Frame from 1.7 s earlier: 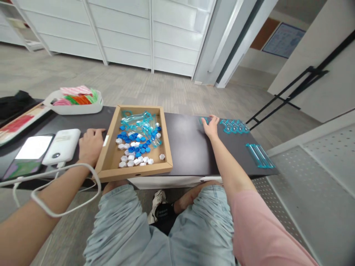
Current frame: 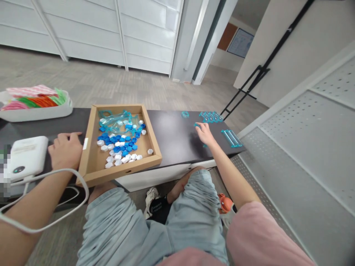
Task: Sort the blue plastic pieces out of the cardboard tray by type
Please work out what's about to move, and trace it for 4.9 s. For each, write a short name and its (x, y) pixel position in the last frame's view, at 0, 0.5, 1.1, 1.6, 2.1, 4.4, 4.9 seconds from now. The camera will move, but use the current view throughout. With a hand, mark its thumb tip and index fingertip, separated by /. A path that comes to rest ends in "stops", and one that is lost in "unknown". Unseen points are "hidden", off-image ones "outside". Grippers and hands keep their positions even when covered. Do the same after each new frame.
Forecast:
straight blue plastic track: hidden hidden hidden (135, 126) (138, 110) (224, 138) (224, 138)
right hand: (195, 127)/(192, 124) (194, 133)/(195, 130) (155, 130)/(154, 126) (128, 129)/(135, 126) (133, 125)/(136, 114) (224, 143)/(221, 138) (180, 136)/(176, 130)

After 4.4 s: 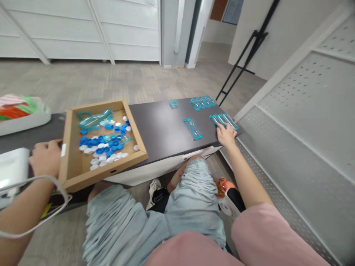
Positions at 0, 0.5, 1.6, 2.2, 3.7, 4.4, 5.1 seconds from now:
curved blue plastic track: (123, 134) (123, 134) (118, 129) (185, 101) (189, 103) (181, 105) (181, 105)
curved blue plastic track: hidden hidden hidden hidden (102, 118) (104, 118) (107, 106)
right hand: (218, 128)/(216, 123) (166, 128)/(162, 122) (125, 131)/(125, 131) (192, 104)/(187, 103) (186, 105)/(188, 103) (110, 124)/(103, 121) (107, 108)/(114, 110)

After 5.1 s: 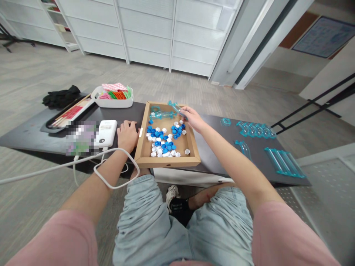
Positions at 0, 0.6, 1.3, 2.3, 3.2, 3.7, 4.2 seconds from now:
curved blue plastic track: (176, 109) (222, 120) (237, 129) stops
right hand: (177, 111)/(181, 113) (228, 122)/(232, 115) (238, 121)/(239, 119) (232, 131)/(232, 127) (232, 130)/(230, 127) (235, 129)/(233, 127) (237, 127)/(235, 126)

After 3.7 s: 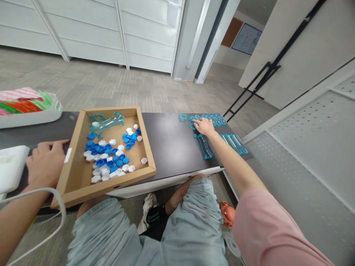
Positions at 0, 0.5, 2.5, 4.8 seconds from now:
right hand: (194, 123)/(193, 121) (195, 121)/(194, 119) (195, 124)/(196, 120) (207, 126)/(206, 126)

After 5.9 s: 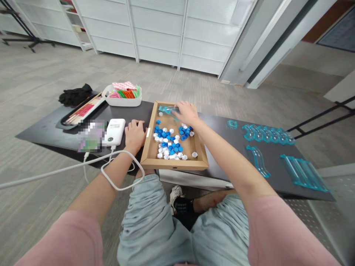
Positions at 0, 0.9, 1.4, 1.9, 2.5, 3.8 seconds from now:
wavy blue plastic track: (171, 112) (178, 132) (191, 131) (230, 144) (276, 165) (283, 172)
right hand: (173, 112)/(174, 111) (178, 133)/(172, 124) (188, 134)/(190, 133) (228, 150)/(223, 137) (269, 154)/(271, 158) (199, 151)/(191, 147)

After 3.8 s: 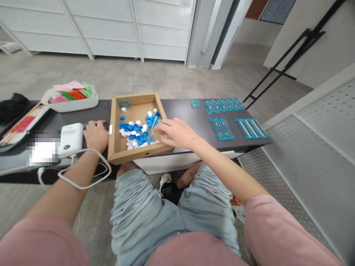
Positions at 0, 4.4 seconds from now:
straight blue plastic track: (153, 128) (240, 130)
right hand: (163, 132)/(155, 131) (223, 127)/(221, 125)

